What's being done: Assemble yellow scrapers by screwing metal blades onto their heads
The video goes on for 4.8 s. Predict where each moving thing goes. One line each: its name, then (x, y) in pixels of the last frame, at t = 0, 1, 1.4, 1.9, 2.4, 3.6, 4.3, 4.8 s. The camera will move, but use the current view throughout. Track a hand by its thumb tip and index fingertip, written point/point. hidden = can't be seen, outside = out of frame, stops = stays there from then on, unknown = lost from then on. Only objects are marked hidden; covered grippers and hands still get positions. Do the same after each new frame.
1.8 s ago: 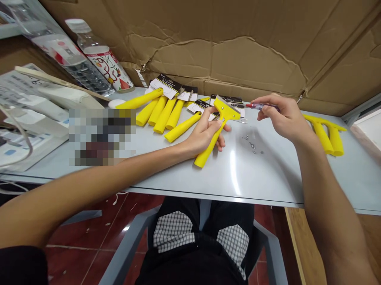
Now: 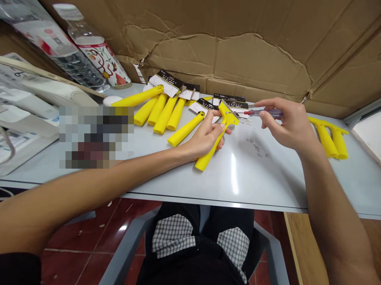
right hand: (262, 113)/(253, 110) (254, 115)/(258, 120) (256, 119)/(257, 115) (258, 115)/(260, 115) (256, 114)/(260, 116) (255, 117)/(258, 116) (254, 114)/(258, 121) (254, 116)/(258, 120)

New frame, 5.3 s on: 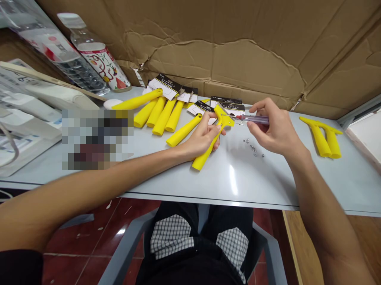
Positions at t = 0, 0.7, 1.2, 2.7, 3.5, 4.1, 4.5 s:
small screwdriver with clear and red handle: hidden hidden hidden hidden hidden (260, 113) (266, 131)
left hand: (222, 126)/(219, 121) (220, 123)/(217, 114) (220, 122)/(218, 115) (222, 125)/(220, 118) (223, 128)/(222, 121) (219, 122)/(224, 123) (228, 132)/(227, 126)
right hand: (245, 122)/(248, 118) (247, 122)/(249, 117) (247, 116)/(249, 115) (247, 119)/(249, 121) (243, 128)/(241, 126) (262, 117)/(262, 118) (259, 125)/(262, 128)

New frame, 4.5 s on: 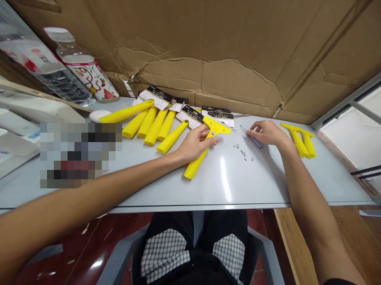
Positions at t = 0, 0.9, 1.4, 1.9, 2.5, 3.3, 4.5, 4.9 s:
yellow scraper: (205, 146) (206, 144) (208, 134) (210, 140) (210, 143) stops
black and white card sleeve: (219, 117) (219, 117) (219, 117) (219, 117) (216, 116) (219, 117) (248, 111) (249, 110)
left hand: (220, 139)/(218, 134) (213, 135)/(211, 136) (209, 126)/(206, 122) (213, 132)/(211, 127) (214, 133)/(213, 130) stops
right hand: (247, 132)/(250, 134) (276, 116)/(272, 123) (258, 118)/(257, 123) (226, 129)/(232, 119) (228, 125)/(231, 113) (222, 128)/(226, 113) (250, 115)/(247, 100) (246, 114)/(249, 102)

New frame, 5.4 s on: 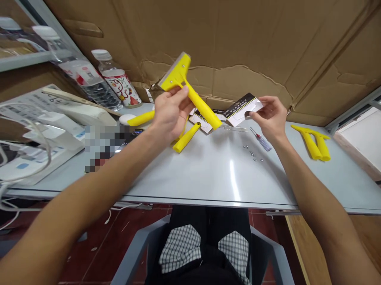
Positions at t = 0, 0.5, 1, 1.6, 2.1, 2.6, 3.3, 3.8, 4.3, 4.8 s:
yellow scraper: (192, 93) (194, 107) (200, 112) (204, 114) (203, 114) (214, 124) (216, 126) (236, 141) (241, 149) (237, 149)
black and white card sleeve: (242, 109) (223, 130) (229, 145) (230, 142) (231, 138) (231, 143) (229, 140) (235, 132) (233, 134) (229, 129)
left hand: (189, 86)/(182, 81) (188, 100)/(179, 95) (199, 105)/(186, 103) (199, 106)/(190, 105) (199, 106)/(190, 104) (214, 117)/(205, 112) (216, 120)/(202, 104) (218, 121)/(221, 121) (227, 126)/(229, 132) (219, 130)/(215, 115)
right hand: (247, 113)/(257, 101) (229, 135)/(237, 115) (237, 152)/(236, 128) (233, 148)/(236, 125) (235, 146)/(242, 134) (233, 149)/(242, 140) (237, 140)/(245, 142) (243, 132)/(250, 136) (240, 131)/(246, 132) (232, 149)/(235, 130)

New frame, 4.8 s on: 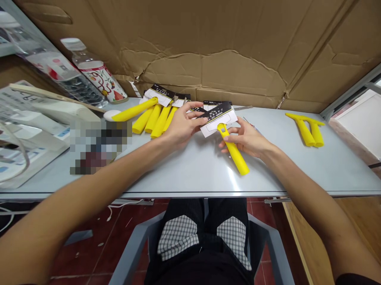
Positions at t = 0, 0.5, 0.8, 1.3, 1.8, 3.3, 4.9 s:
yellow scraper: (229, 140) (229, 157) (224, 150) (222, 148) (219, 146) (218, 149) (218, 149)
black and white card sleeve: (217, 119) (221, 134) (223, 127) (223, 127) (225, 126) (222, 137) (222, 137)
left hand: (209, 121)/(204, 106) (216, 131)/(216, 124) (218, 125)/(217, 128) (218, 124)/(211, 129) (216, 128)/(212, 125) (205, 160)/(206, 150) (224, 121)/(222, 118)
right hand: (222, 140)/(225, 121) (227, 127)/(230, 127) (230, 122)/(237, 124) (229, 122)/(240, 127) (231, 124)/(237, 125) (228, 161)/(228, 146) (158, 222)/(163, 219)

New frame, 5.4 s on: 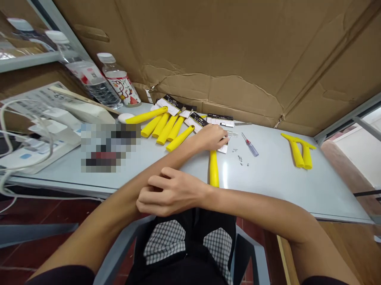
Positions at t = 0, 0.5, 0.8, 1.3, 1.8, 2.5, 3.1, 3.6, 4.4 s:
yellow scraper: (213, 161) (211, 162) (209, 155) (196, 139) (185, 124) (183, 123) hidden hidden hidden
black and white card sleeve: (217, 148) (216, 142) (218, 134) (200, 120) (188, 110) (193, 109) hidden hidden hidden
right hand: (147, 203)/(145, 203) (162, 198)/(167, 203) (161, 205)/(169, 210) (162, 205)/(168, 209) (182, 159)/(181, 156) (174, 142)/(170, 136) (175, 144)/(173, 142) (180, 145)/(171, 134) (244, 132)/(240, 133)

